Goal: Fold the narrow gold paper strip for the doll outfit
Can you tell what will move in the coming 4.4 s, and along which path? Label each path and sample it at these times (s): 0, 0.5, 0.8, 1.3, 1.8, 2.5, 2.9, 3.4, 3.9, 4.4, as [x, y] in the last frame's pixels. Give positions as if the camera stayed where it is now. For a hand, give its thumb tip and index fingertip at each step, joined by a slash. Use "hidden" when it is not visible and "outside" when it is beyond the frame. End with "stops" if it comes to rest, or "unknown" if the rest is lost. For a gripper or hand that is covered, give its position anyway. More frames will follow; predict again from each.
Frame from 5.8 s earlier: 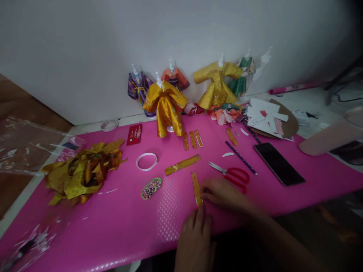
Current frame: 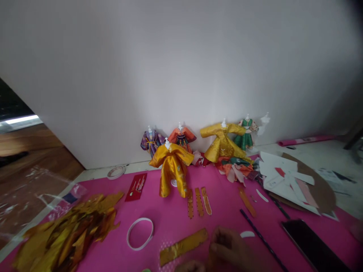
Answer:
narrow gold paper strip: [213, 255] [214, 261] [207, 259] [210, 261] [211, 262] [209, 262] [209, 261] [208, 262] [208, 260] [210, 252]
right hand: [208, 247]/[215, 247] [209, 243]/[215, 250] [210, 237]/[213, 259] [207, 249]/[212, 262] [207, 252]/[213, 265] [209, 252]/[214, 267] [208, 258]/[214, 269] [208, 260]/[214, 271] [209, 256]/[215, 265] [211, 246]/[219, 256]

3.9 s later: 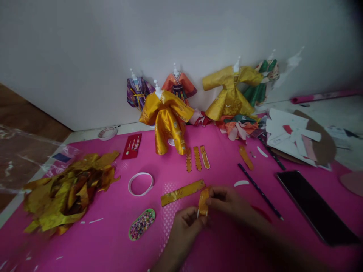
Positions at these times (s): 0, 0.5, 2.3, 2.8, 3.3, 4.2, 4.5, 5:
narrow gold paper strip: [203, 203] [205, 198] [202, 236] [202, 235] stops
white tape roll: [141, 184] [141, 184] [141, 184] [141, 184] [141, 184] [141, 185] [142, 185] [199, 271]
right hand: [204, 201]/[209, 206] [207, 194]/[213, 200] [211, 226]/[213, 230] [206, 231]/[198, 211] [240, 228]/[233, 211] [245, 227]/[239, 219] [246, 226]/[239, 220] outside/[212, 251]

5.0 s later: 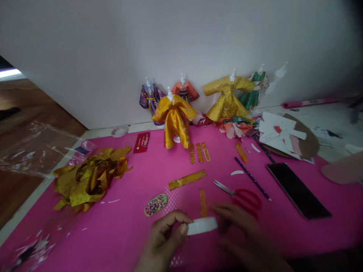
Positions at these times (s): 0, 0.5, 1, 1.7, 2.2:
white tape roll: [201, 226] [200, 217] [189, 218] [192, 222] [191, 225]
left hand: [187, 225]/[190, 234] [194, 236]/[192, 219] [199, 239]/[193, 206] [199, 238]/[202, 216] [199, 238]/[197, 216]
right hand: [219, 238]/[211, 209] [208, 238]/[206, 238] [209, 233]/[208, 237] [210, 246]/[215, 252] [208, 262]/[216, 265]

